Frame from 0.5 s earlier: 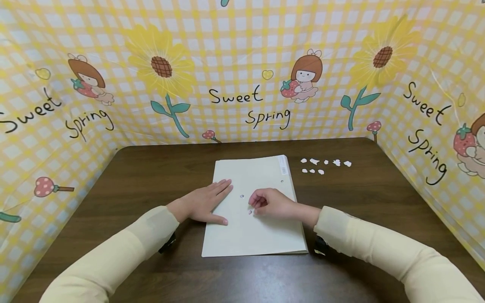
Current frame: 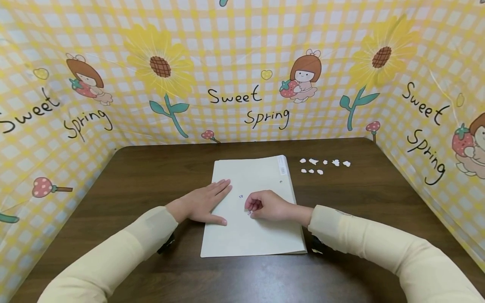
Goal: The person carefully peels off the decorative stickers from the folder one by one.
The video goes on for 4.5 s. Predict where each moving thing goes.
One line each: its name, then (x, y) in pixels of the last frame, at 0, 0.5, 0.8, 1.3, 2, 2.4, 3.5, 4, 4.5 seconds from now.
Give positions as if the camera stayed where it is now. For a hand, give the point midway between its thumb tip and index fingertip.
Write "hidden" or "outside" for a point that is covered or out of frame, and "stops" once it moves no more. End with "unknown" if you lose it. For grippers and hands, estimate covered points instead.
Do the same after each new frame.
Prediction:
small cartoon sticker: (249, 213) (249, 214) (249, 214) (249, 213) (250, 214) (257, 207) (304, 171) (323, 169) (329, 172)
right hand: (241, 212) (240, 212) (240, 212) (241, 214) (243, 213) (251, 205) (296, 173) (314, 168) (318, 170)

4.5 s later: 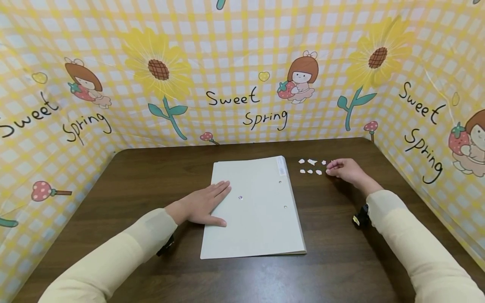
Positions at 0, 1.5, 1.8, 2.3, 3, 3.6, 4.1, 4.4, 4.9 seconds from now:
right hand: (317, 170) (316, 173) (316, 169) (294, 170) (247, 186) (233, 192) (232, 196) stops

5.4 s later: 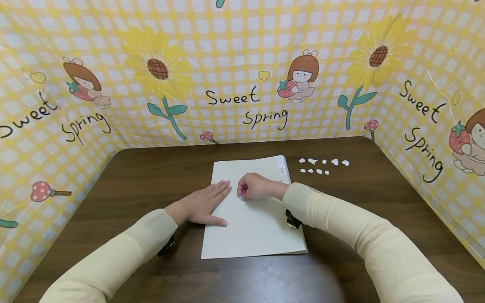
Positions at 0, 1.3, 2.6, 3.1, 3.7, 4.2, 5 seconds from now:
small cartoon sticker: (242, 198) (248, 194) (286, 172) (304, 168) (327, 166) (335, 169) (334, 172)
right hand: (233, 197) (242, 191) (278, 172) (297, 167) (318, 166) (325, 168) (324, 171)

